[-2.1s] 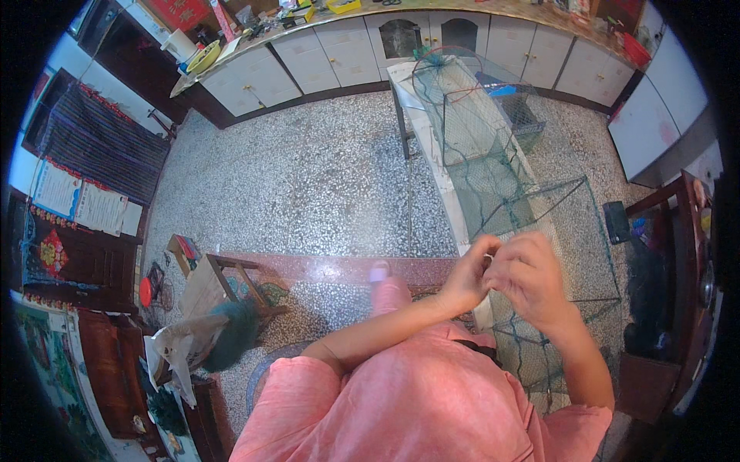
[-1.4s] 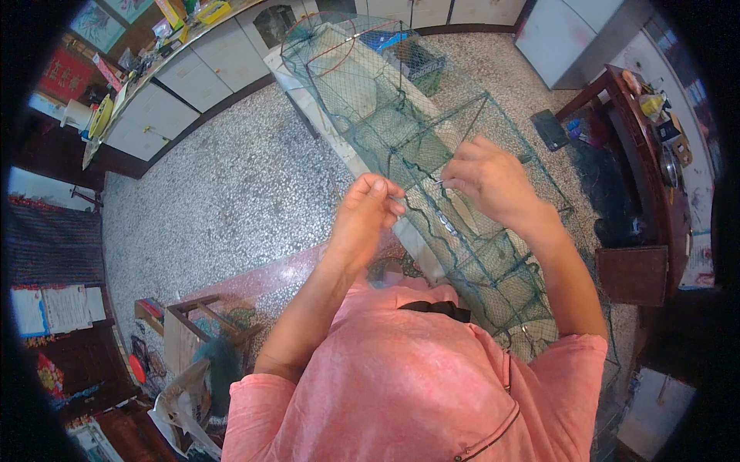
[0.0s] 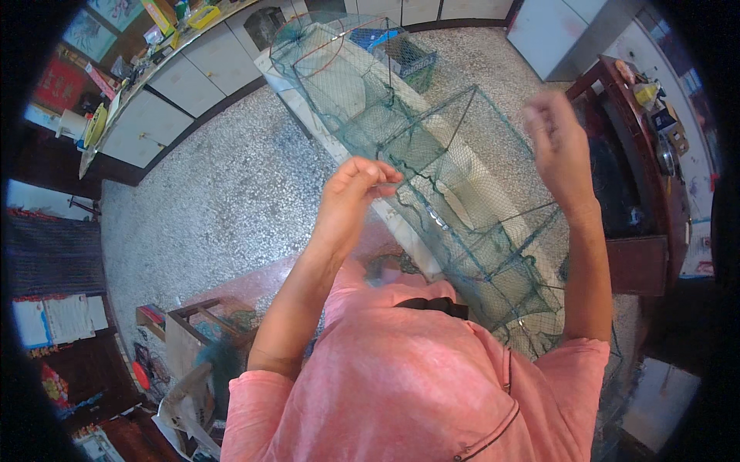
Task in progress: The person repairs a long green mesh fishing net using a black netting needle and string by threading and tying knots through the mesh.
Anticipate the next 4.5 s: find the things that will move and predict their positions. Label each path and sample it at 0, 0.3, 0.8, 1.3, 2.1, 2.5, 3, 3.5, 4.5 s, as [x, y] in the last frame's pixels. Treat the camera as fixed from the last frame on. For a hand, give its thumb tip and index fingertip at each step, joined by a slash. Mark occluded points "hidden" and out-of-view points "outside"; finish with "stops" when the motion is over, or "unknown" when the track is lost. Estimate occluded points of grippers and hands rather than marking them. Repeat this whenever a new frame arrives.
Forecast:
black netting needle: [535, 127] [445, 188] [414, 201] [567, 170] [437, 168] [420, 170] hidden hidden hidden
thin dark string: [401, 177] [397, 199] [393, 202] [421, 181] [389, 183] [386, 185] [382, 176] [376, 166] hidden
left hand: [375, 166]/[380, 174] [373, 186]/[377, 193] [396, 202]/[395, 200] [417, 189]/[419, 185] [365, 166]/[372, 176] [373, 176]/[378, 183] [410, 197]/[403, 177] [352, 153]/[360, 159] [408, 188]/[404, 173]
right hand: [521, 128]/[523, 128] [457, 189]/[453, 183] [408, 211]/[406, 201] [630, 110]/[604, 102] [450, 172]/[447, 163] [417, 178]/[415, 169] [384, 167]/[386, 152] [449, 143]/[441, 135] [351, 191]/[360, 175]

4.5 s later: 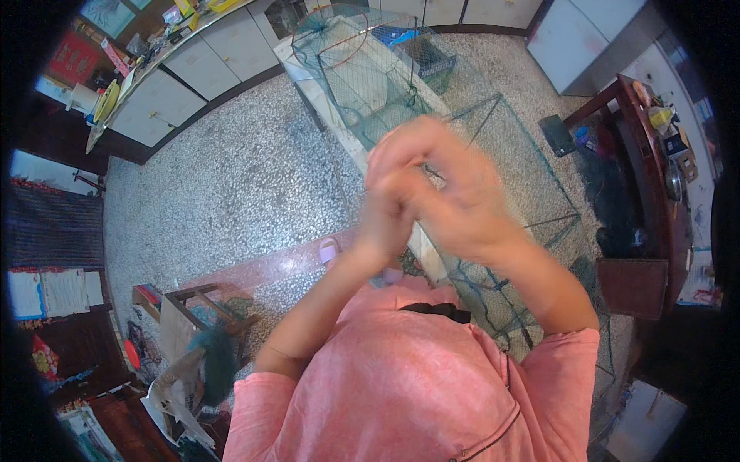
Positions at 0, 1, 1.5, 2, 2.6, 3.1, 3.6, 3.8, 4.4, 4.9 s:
black netting needle: hidden [432, 159] hidden hidden [417, 153] [447, 132] [494, 99] [438, 145] [395, 151] hidden
thin dark string: hidden [400, 169] [397, 159] [394, 145] [394, 160] [393, 150] [391, 137] [393, 146] [381, 154] hidden
left hand: [427, 190]/[425, 174] [390, 163]/[394, 168] [420, 180]/[417, 165] [366, 133]/[375, 139] [384, 158]/[388, 161] [399, 169]/[400, 159] [375, 131]/[384, 137] [364, 130]/[372, 137] [392, 149]/[391, 151] [414, 162]/[424, 154]
right hand: [378, 188]/[389, 173] [429, 167]/[428, 158] [357, 179]/[370, 173] [465, 113]/[457, 99] [413, 160]/[412, 151] [325, 212]/[325, 205] [479, 101]/[485, 97] [453, 149]/[451, 144] [391, 153]/[392, 141] [325, 153]/[326, 144]

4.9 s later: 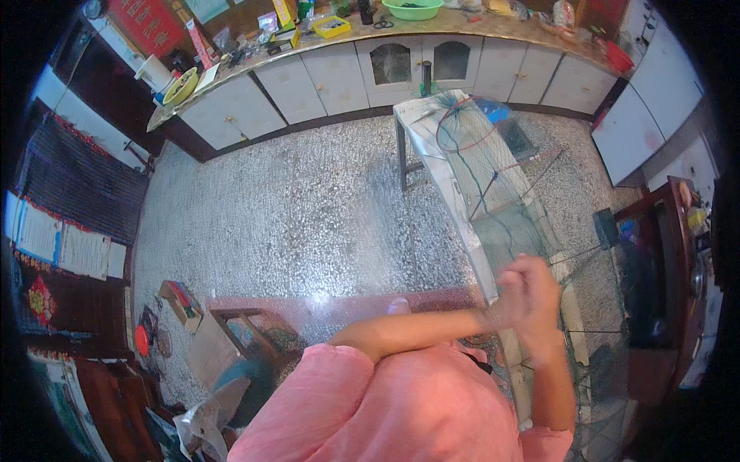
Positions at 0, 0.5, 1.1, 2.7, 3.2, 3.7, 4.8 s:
black netting needle: hidden hidden [551, 336] hidden [558, 238] [534, 253] [567, 215]
thin dark string: hidden hidden [556, 278] hidden [530, 230] [515, 246] hidden
left hand: [547, 289]/[555, 285] [553, 286]/[555, 287] [567, 255]/[562, 260] [555, 286]/[562, 282] [520, 210]/[517, 219] [510, 237]/[507, 246] [466, 194]/[472, 191]
right hand: [507, 282]/[512, 276] [609, 337]/[608, 336] [546, 341]/[553, 328] unknown

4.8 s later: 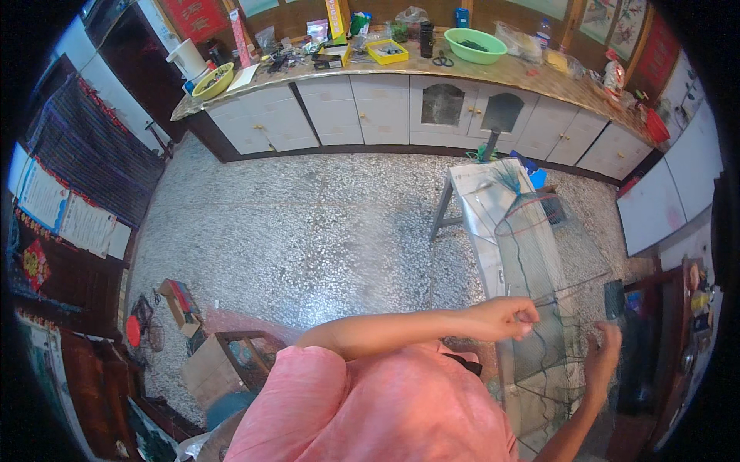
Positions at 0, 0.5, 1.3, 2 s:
black netting needle: [598, 337] [423, 275] [315, 161] [273, 113]
left hand: [530, 329]/[533, 322] [83, 240]/[109, 272] [218, 44]/[208, 55] [208, 79]/[218, 84]
right hand: [597, 336]/[602, 326] [420, 280]/[414, 267] [317, 161]/[313, 160] [269, 116]/[268, 117]

